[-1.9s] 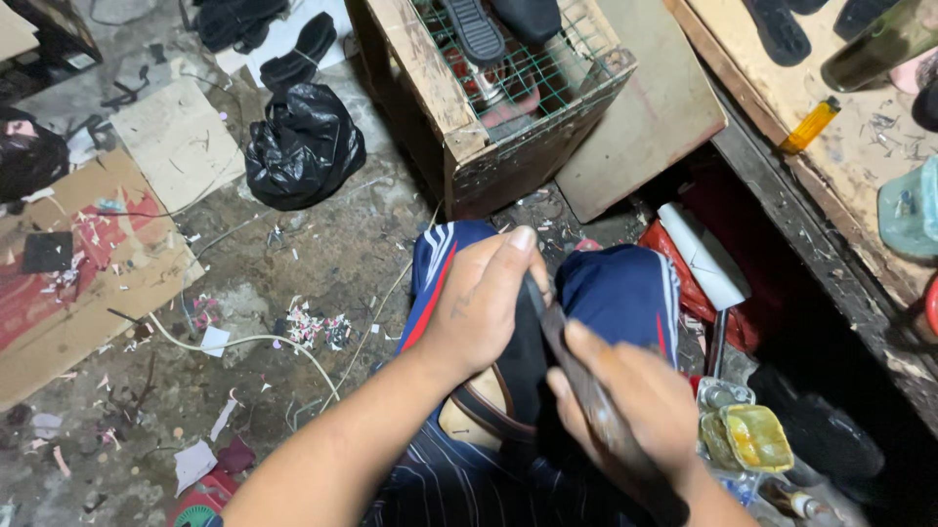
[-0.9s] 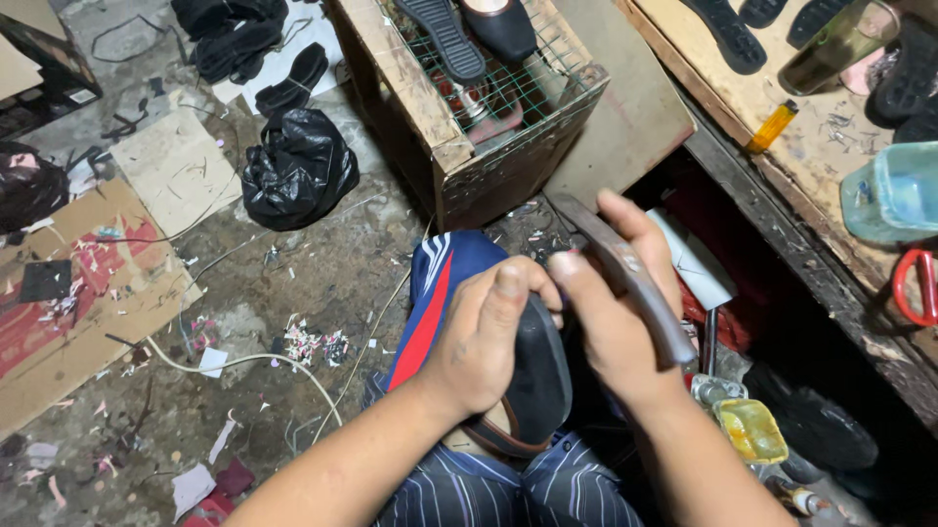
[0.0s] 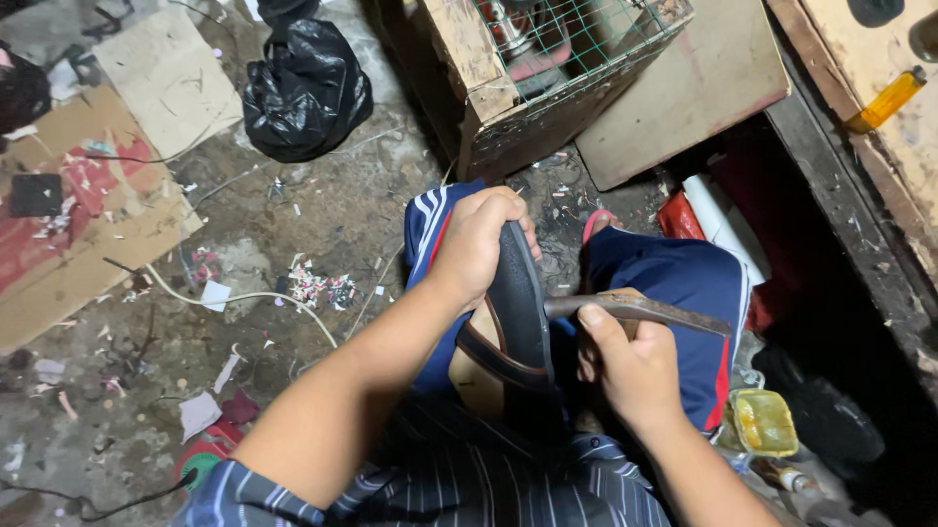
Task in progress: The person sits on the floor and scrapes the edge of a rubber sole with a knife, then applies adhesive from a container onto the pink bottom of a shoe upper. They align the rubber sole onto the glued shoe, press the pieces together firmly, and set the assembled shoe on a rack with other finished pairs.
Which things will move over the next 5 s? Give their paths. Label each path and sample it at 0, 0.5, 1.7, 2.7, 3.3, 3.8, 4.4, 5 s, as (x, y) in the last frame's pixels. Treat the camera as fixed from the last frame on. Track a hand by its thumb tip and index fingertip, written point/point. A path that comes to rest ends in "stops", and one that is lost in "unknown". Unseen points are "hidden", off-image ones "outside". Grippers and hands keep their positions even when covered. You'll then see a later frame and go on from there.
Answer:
cobbler's hammer with wooden handle: (627, 316) (635, 224) (607, 330) (757, 397) (677, 375) (691, 376) (717, 378) (717, 378)
black strap shoe with rubber sole attached: (506, 334) (526, 312) (518, 348) (562, 297) (546, 277) (618, 304) (547, 334) (556, 336)
left hand: (516, 204)/(526, 225) (534, 186)/(545, 208) (534, 221)/(530, 222) (628, 344)/(640, 263) (471, 123)/(467, 115) (499, 160)/(526, 137) (535, 173)/(541, 128) (600, 204)/(605, 195)
right hand: (590, 308)/(589, 315) (596, 244)/(607, 258) (556, 343)/(572, 296) (680, 368)/(691, 336) (659, 391)/(689, 363) (756, 354)/(627, 344) (621, 409)/(609, 348) (554, 439)/(568, 381)

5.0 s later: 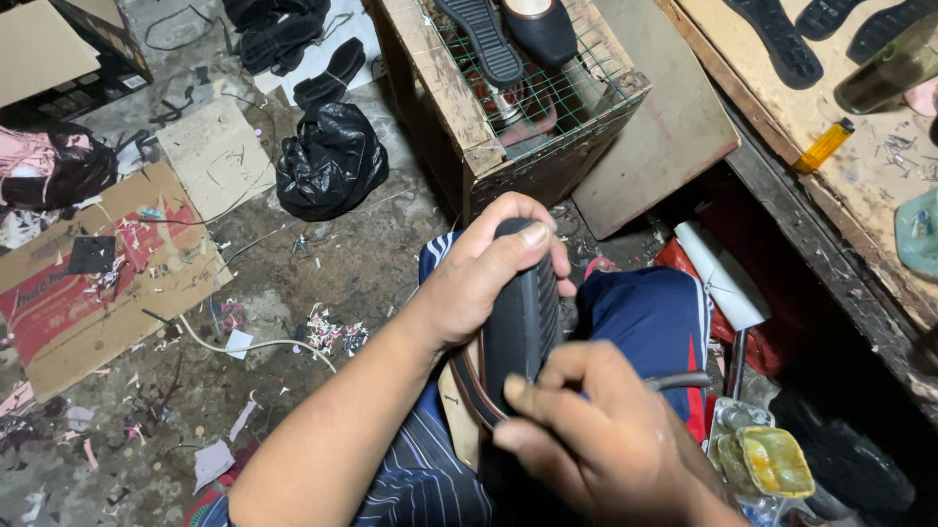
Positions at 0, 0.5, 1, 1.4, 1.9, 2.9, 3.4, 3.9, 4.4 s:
black strap shoe with rubber sole attached: (510, 344) (521, 388) (526, 389) (512, 383) (514, 355) (565, 317) (553, 284) (565, 283) (556, 296)
left hand: (539, 235)/(549, 230) (585, 256)/(542, 232) (588, 258)/(538, 232) (558, 247)/(521, 238) (512, 210)/(535, 206) (485, 228)/(519, 174) (410, 185)/(426, 177) (422, 195)/(441, 183) (479, 209)/(495, 206)
right hand: (510, 433)/(520, 381) (588, 334)/(594, 317) (589, 338)/(596, 317) (549, 375)/(557, 311) (572, 375)/(533, 358) (568, 397)/(630, 327) (667, 354)/(616, 312) (657, 366)/(628, 315) (607, 408)/(641, 318)

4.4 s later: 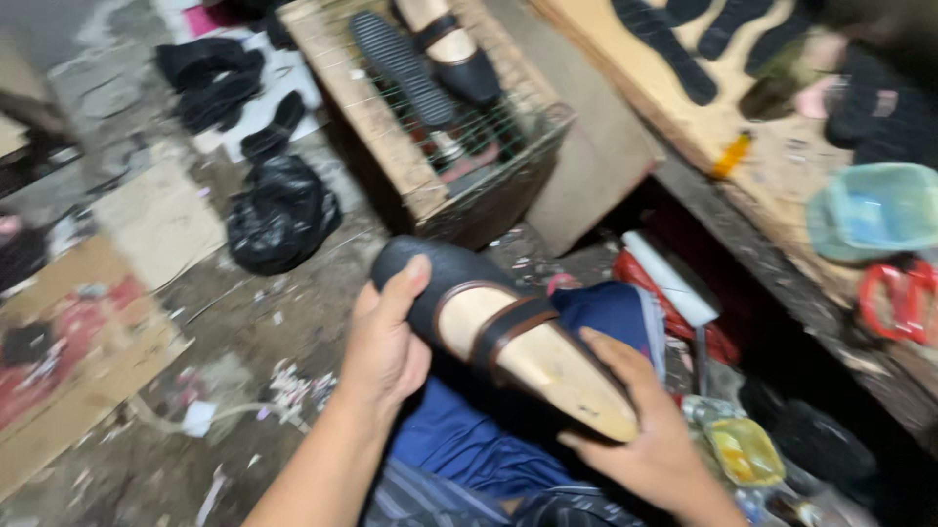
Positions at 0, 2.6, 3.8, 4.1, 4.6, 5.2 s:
cobbler's hammer with wooden handle: hidden (795, 441) outside stops
black strap shoe with pink bottom: hidden hidden outside outside outside (910, 68)
left hand: (416, 264)/(434, 256) (490, 263)/(465, 238) unknown
right hand: (573, 441)/(593, 345) (737, 509)/(742, 496) outside outside outside outside/(932, 180)

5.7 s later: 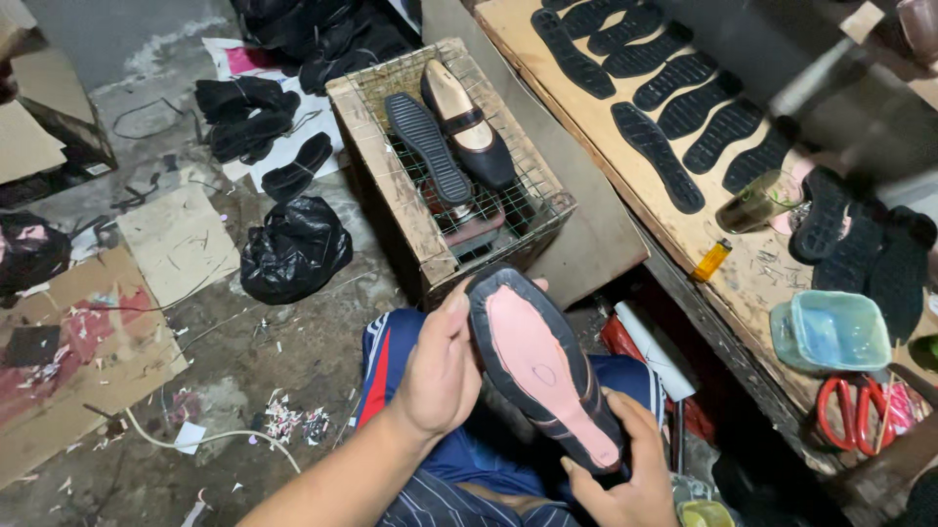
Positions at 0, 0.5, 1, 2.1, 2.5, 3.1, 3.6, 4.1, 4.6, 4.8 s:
black strap shoe with pink bottom: (545, 369) (552, 386) (559, 359) (530, 354) (528, 343) (526, 351) (510, 345) (516, 343) (527, 341) (531, 337)
left hand: (460, 295)/(519, 279) (499, 340)/(533, 307) (452, 304)/(471, 285) (402, 296)/(450, 292) (396, 306)/(451, 281) (420, 309)/(462, 292) (406, 315)/(445, 285) (426, 322)/(454, 292) (455, 331)/(479, 285) (462, 331)/(490, 293)
right hand: (570, 464)/(616, 400) (573, 455)/(618, 405) (623, 438)/(693, 387) (606, 435)/(664, 366) (603, 440)/(652, 365) (603, 435)/(629, 369) (565, 440)/(621, 363) (592, 441)/(629, 370) (601, 448)/(627, 384) (596, 448)/(626, 385)

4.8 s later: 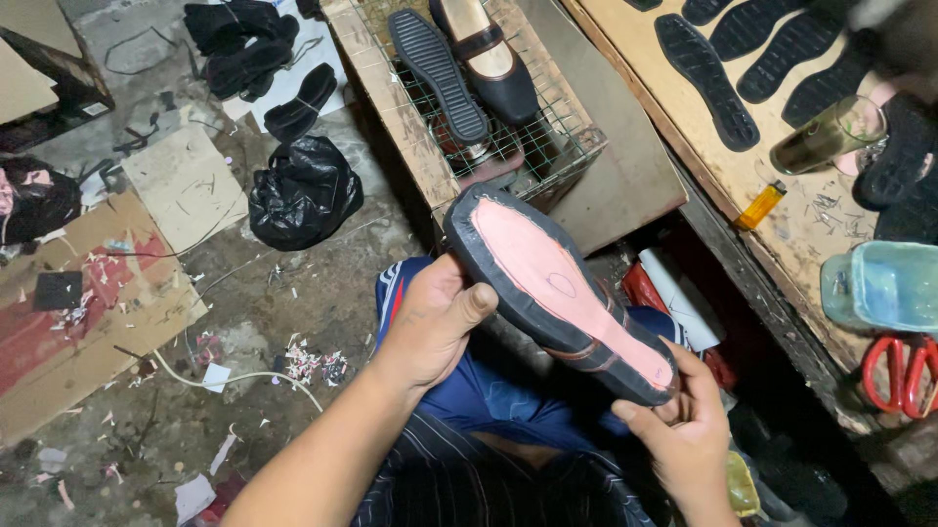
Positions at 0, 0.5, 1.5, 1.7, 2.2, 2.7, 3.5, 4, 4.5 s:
black strap shoe with pink bottom: (560, 296) (577, 278) (571, 272) (569, 276) (559, 284) (561, 291) (551, 294) (552, 303) (543, 295)
left hand: (484, 292)/(514, 245) (499, 273)/(527, 240) (502, 213)/(550, 194) (501, 217)/(549, 198) (521, 253)/(553, 226) (526, 276)/(551, 226) (518, 282)/(537, 230) (524, 299)/(533, 221) (500, 269)/(525, 216)
right hand: (623, 409)/(658, 343) (643, 386)/(681, 324) (554, 415)/(597, 331) (553, 416)/(598, 334) (551, 408)/(597, 331) (559, 423)/(582, 336) (552, 416)/(584, 334) (567, 444)/(575, 349) (555, 440)/(577, 345)

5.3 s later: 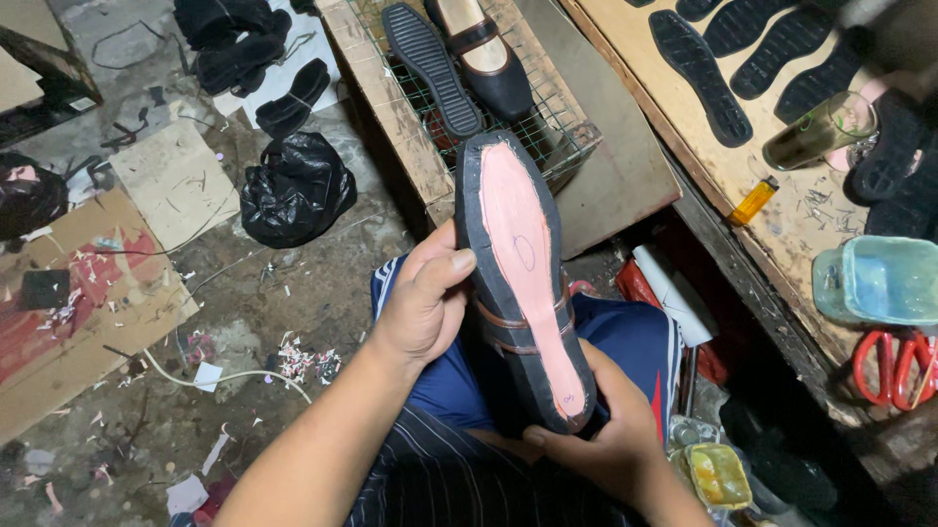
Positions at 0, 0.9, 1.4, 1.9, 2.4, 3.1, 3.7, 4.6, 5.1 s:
black strap shoe with pink bottom: (523, 285) (529, 278) (539, 278) (565, 318) (640, 305) (613, 271) (492, 16) (476, 37) (476, 37)
black strap shoe with pink bottom: (481, 48) (481, 48) (481, 48) (481, 48) (481, 48) (450, 21) (429, 261) (432, 273) (445, 270)
left hand: (464, 255)/(505, 218) (470, 256)/(476, 213) (483, 274)/(487, 220) (514, 284)/(528, 241) (530, 129)/(501, 107) (423, 1)/outside (401, 235)/(440, 232) (402, 236)/(454, 253) (326, 215)/(397, 193)
right hand: (531, 433)/(560, 336) (602, 383)/(648, 317) (605, 373)/(647, 313) (685, 360)/(599, 344) (685, 361)/(644, 331) (646, 287)/(626, 271) (516, 61)/(527, 27) (517, 183)/(502, 167) (512, 332)/(513, 305)

